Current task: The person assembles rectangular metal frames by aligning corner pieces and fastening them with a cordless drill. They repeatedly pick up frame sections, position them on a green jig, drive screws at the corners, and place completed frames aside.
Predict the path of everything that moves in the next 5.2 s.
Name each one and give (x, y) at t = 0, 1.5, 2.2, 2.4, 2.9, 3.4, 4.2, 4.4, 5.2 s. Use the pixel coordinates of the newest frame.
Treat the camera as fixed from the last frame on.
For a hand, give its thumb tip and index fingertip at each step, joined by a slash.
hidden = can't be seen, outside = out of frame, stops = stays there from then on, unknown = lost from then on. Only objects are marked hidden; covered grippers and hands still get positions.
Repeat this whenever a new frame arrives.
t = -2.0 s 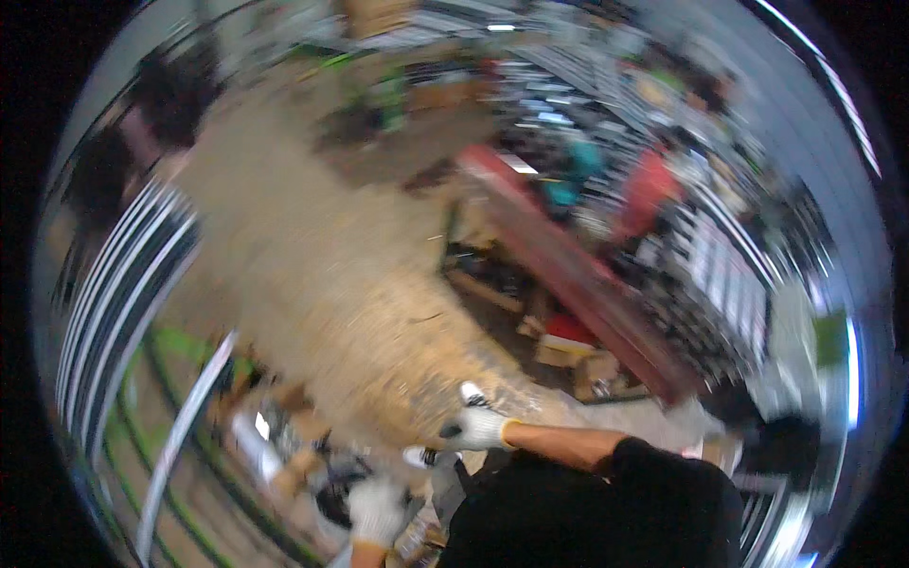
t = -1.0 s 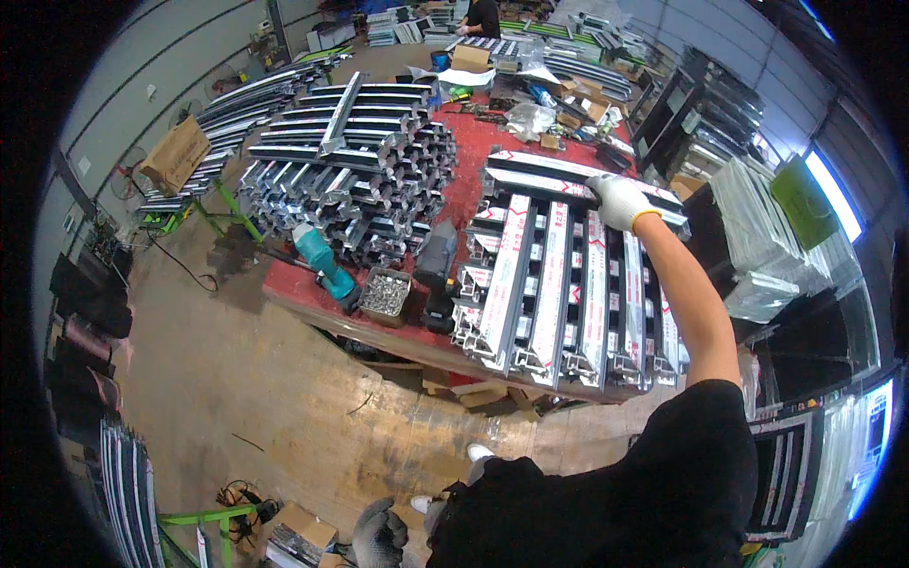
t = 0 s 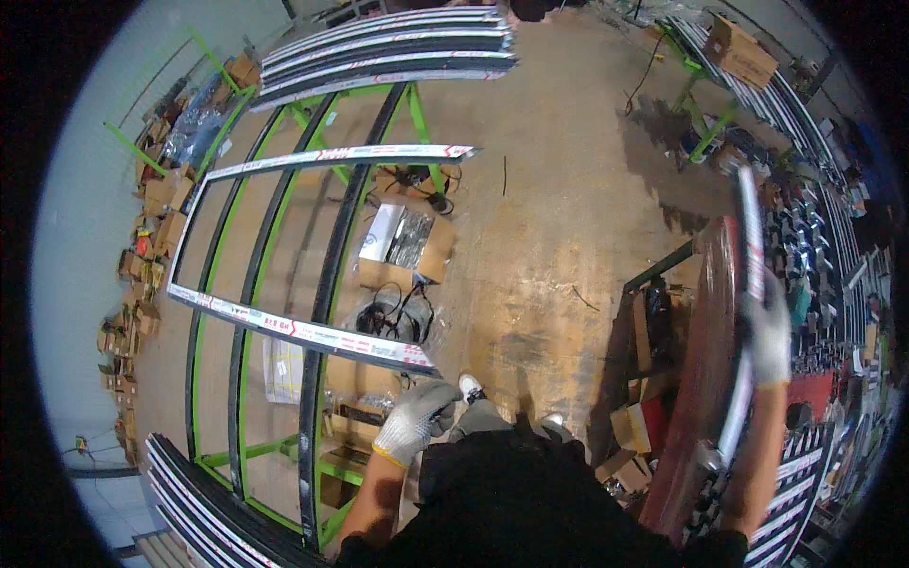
short aluminium profile with printed film: (750, 312) (462, 242) (461, 244) (461, 249) (461, 255) (461, 264) (458, 268) (464, 242) (467, 223)
aluminium window frame with printed film: (277, 327) (290, 326) (290, 326) (293, 327) (292, 328) (291, 328) (289, 330) (288, 331) (275, 289)
left hand: (451, 397)/(457, 403) (386, 340)/(397, 348) (388, 342)/(403, 347) (389, 342)/(409, 349) (389, 342)/(408, 348) (388, 345)/(405, 350) (386, 350)/(408, 355) (386, 352)/(412, 356) (403, 155)/(411, 172)
right hand: (746, 295)/(758, 267) (453, 232)/(476, 220) (454, 309)/(487, 268) (452, 326)/(477, 284) (454, 333)/(477, 291) (456, 353)/(478, 308) (451, 355)/(470, 305) (453, 361)/(469, 307) (479, 190)/(484, 195)

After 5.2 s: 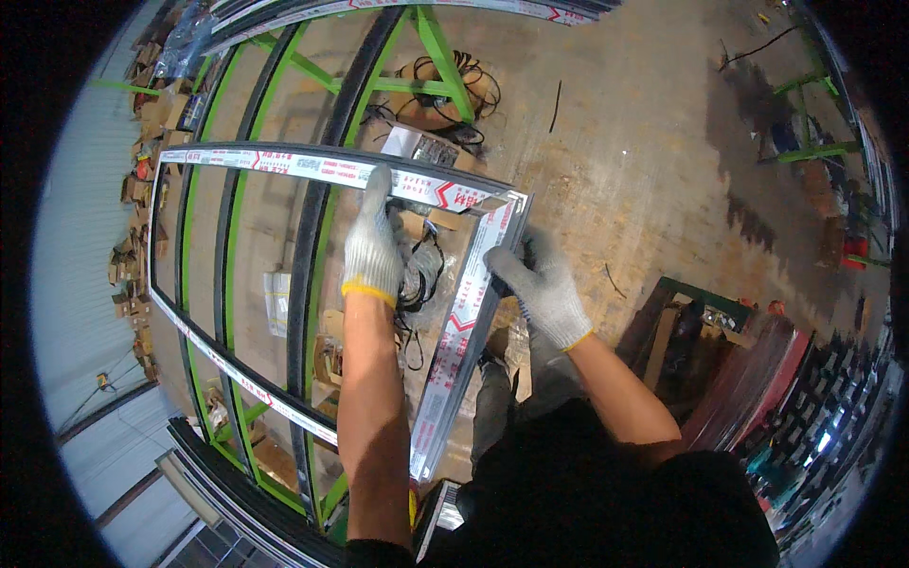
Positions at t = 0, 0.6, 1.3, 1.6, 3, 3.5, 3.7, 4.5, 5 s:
short aluminium profile with printed film: (463, 327) (458, 321) (477, 294) (450, 339) (427, 346) (427, 346) (427, 346) (427, 346) (421, 340)
aluminium window frame with printed film: (241, 376) (244, 380) (267, 371) (280, 384) (273, 380) stops
teal cordless drill: (761, 466) (761, 466) (761, 466) (761, 466) (775, 464) (712, 466) (595, 490) (540, 482) (525, 455)
left hand: (379, 170)/(394, 191) (393, 158)/(408, 178) (359, 413)/(372, 407) (382, 407)/(389, 396) (415, 454)/(417, 443) (431, 465)/(439, 453) (427, 456)/(440, 453) (424, 446)/(434, 440) (399, 404)/(399, 395)
right hand: (495, 254)/(505, 241) (482, 250)/(487, 234) (553, 247)/(560, 221) (489, 249)/(522, 228) (778, 443)/(788, 444) (709, 435)/(726, 421) (590, 460)/(585, 454) (534, 463)/(530, 452) (510, 443)/(508, 426)

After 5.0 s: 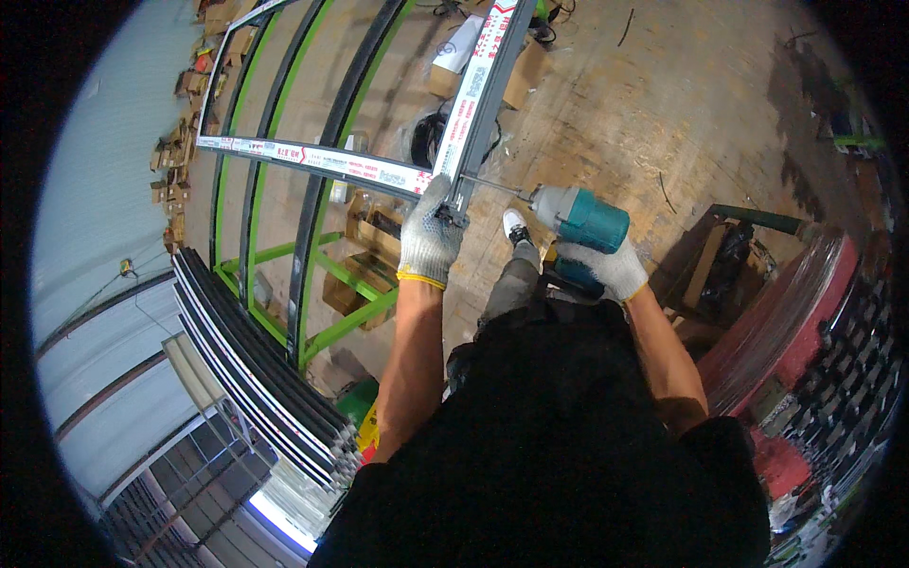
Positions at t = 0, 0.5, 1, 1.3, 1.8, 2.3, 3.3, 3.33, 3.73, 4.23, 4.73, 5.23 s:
short aluminium profile with printed film: (483, 78) (482, 78) (482, 77) (494, 68) (520, 41) (520, 41) (518, 43) (517, 39) (518, 34) (517, 36) (519, 49) (522, 47)
aluminium window frame with printed film: (301, 155) (300, 155) (300, 155) (309, 149) (322, 146) (322, 146) (272, 157) (270, 155) (259, 157) (286, 145) (301, 144) (319, 150)
teal cordless drill: (582, 227) (578, 217) (580, 217) (639, 214) (639, 262) (447, 331) (429, 313) (431, 310) (438, 298) (442, 288) (436, 285) (436, 272)
left hand: (438, 178)/(440, 177) (434, 180)/(440, 173) (431, 183)/(438, 175) (461, 168)/(467, 174) (446, 205)/(461, 202) (426, 164)/(441, 179) (509, 97)/(498, 103) (524, 97)/(515, 107) (525, 101)/(522, 99) (525, 109)/(519, 106) (522, 110)/(514, 114) (523, 133)/(508, 129)
right hand: (558, 250)/(559, 225) (557, 242)/(558, 220) (559, 244)/(560, 220) (615, 233)/(619, 209) (611, 273)/(627, 251) (490, 315)/(504, 301) (452, 278)/(471, 264) (451, 275)/(471, 262) (445, 260)/(467, 242) (457, 254)/(477, 243) (458, 257)/(482, 245) (466, 269)/(479, 259)

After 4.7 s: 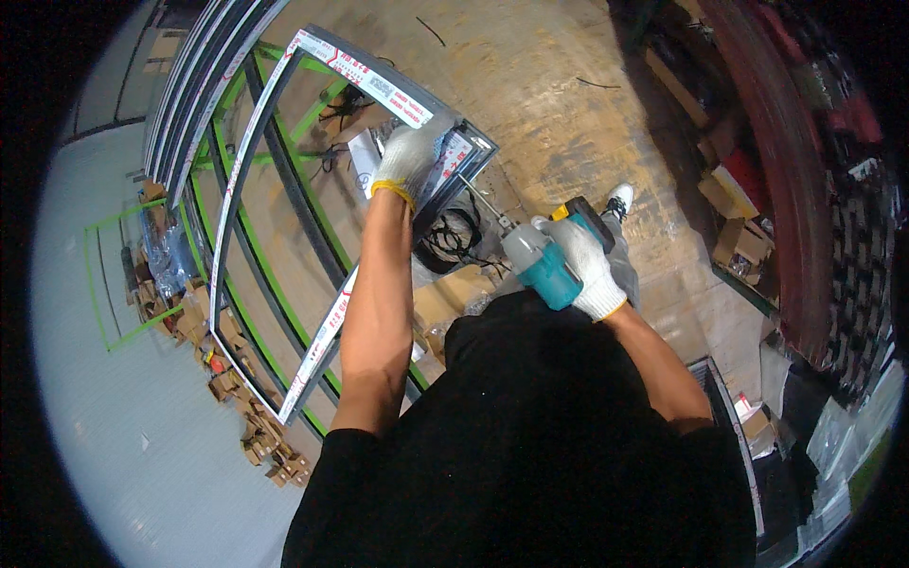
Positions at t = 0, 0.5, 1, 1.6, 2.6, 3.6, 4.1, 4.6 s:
short aluminium profile with printed film: (398, 94) (398, 90) (406, 86) (409, 106) (416, 131) (420, 149) (426, 138) (424, 131)
aluminium window frame with printed film: (338, 315) (354, 302) (354, 300) (354, 306) (354, 322) (351, 330) stops
teal cordless drill: (544, 264) (566, 274) (579, 278) (626, 274) (606, 144) (594, 174) (635, 122) (642, 83)
left hand: (450, 117)/(450, 129) (470, 125)/(460, 142) (476, 120)/(464, 145) (475, 171)/(462, 172) (475, 232)/(482, 225) (474, 259)/(483, 252) (470, 279)/(493, 262) (583, 242)/(569, 231)
right hand: (540, 259)/(544, 231) (555, 262)/(555, 245) (573, 251)/(569, 248) (622, 264)/(614, 258) (612, 179)/(589, 163) (589, 186)/(559, 177) (638, 141)/(618, 137) (644, 107)/(621, 96)

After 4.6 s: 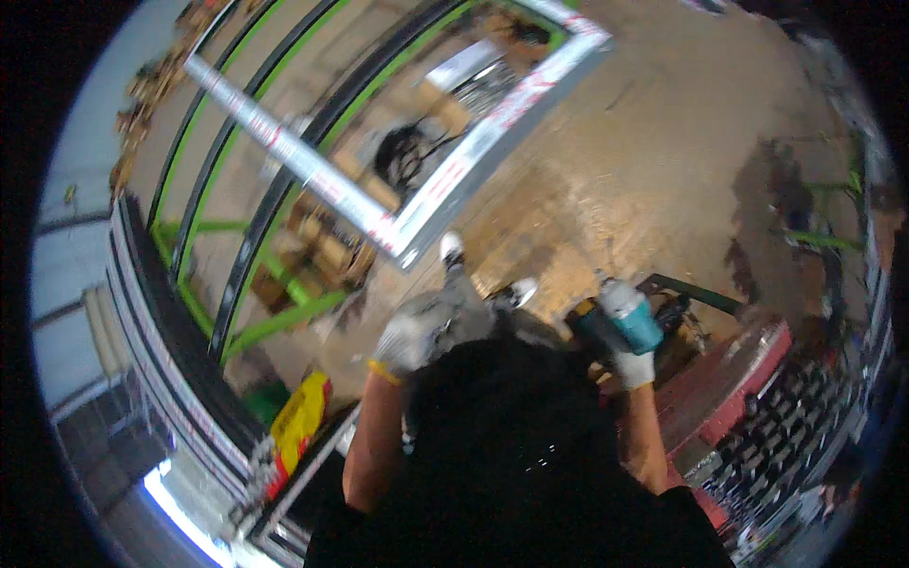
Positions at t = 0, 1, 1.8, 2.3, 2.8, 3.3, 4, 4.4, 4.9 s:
short aluminium profile with printed film: (504, 135) (504, 135) (504, 135) (515, 119) (500, 129) (512, 100) (531, 61) stops
aluminium window frame with printed film: (284, 146) (284, 146) (284, 146) (274, 119) (276, 128) (281, 107) (287, 83) stops
teal cordless drill: (622, 318) (685, 261) (696, 101) (633, 46) (613, 45) (612, 48) (628, 32) (675, 34) (734, 96)
left hand: (452, 318)/(457, 299) (632, 113)/(636, 124) (596, 93)/(604, 104) (569, 64)/(566, 69) (555, 89)/(551, 90) (556, 81)/(548, 85) (596, 115)/(584, 114) (551, 58)/(550, 64) (541, 45)/(546, 50)
right hand: (601, 324)/(602, 302) (657, 255)/(666, 245) (686, 120)/(677, 99) (647, 64)/(619, 56) (628, 63)/(602, 58) (625, 67)/(594, 59) (632, 49)/(609, 33) (670, 46)/(651, 27) (714, 105)/(703, 74)

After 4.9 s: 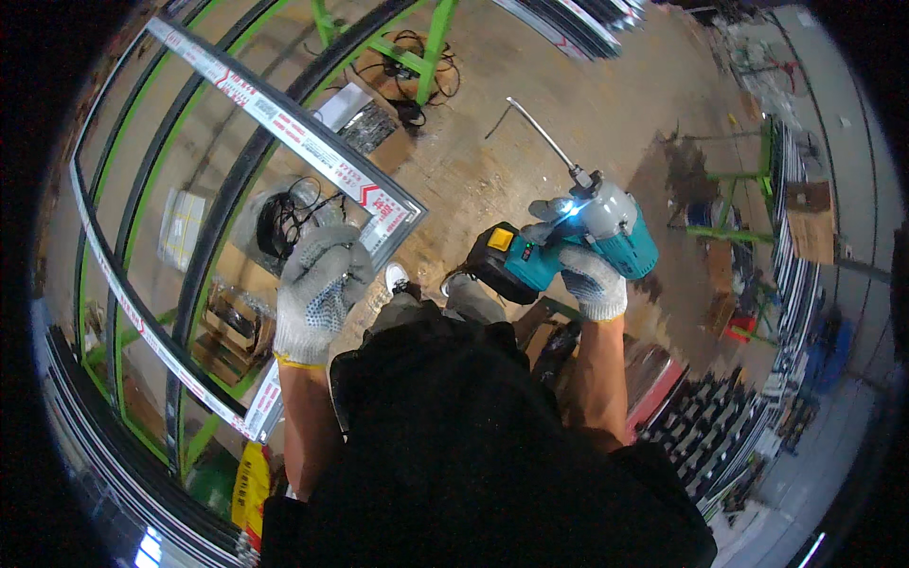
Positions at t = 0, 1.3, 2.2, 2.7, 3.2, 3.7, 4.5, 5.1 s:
short aluminium profile with printed film: (362, 256) (362, 256) (343, 308) (343, 302) (354, 295) (341, 282) (324, 288) (316, 302)
aluminium window frame with printed film: (139, 319) (139, 319) (134, 292) (139, 299) (141, 307) (141, 310) (140, 293) (164, 335)
teal cordless drill: (599, 233) (507, 332) (461, 309) (457, 320) (492, 337) (547, 235) (493, 147) (461, 136)
left hand: (334, 247)/(349, 229) (350, 231)/(351, 245) (367, 170)/(364, 173) (366, 170)/(362, 171) (373, 187)/(362, 201) (365, 218)/(355, 215) (382, 231)/(376, 233) (374, 241)/(369, 240)
right hand: (563, 258)/(563, 199) (477, 349)/(483, 330) (433, 330)/(438, 307) (440, 322)/(445, 296) (482, 332)/(482, 310) (522, 252)/(522, 235) (498, 183)/(463, 153) (460, 144)/(432, 137)

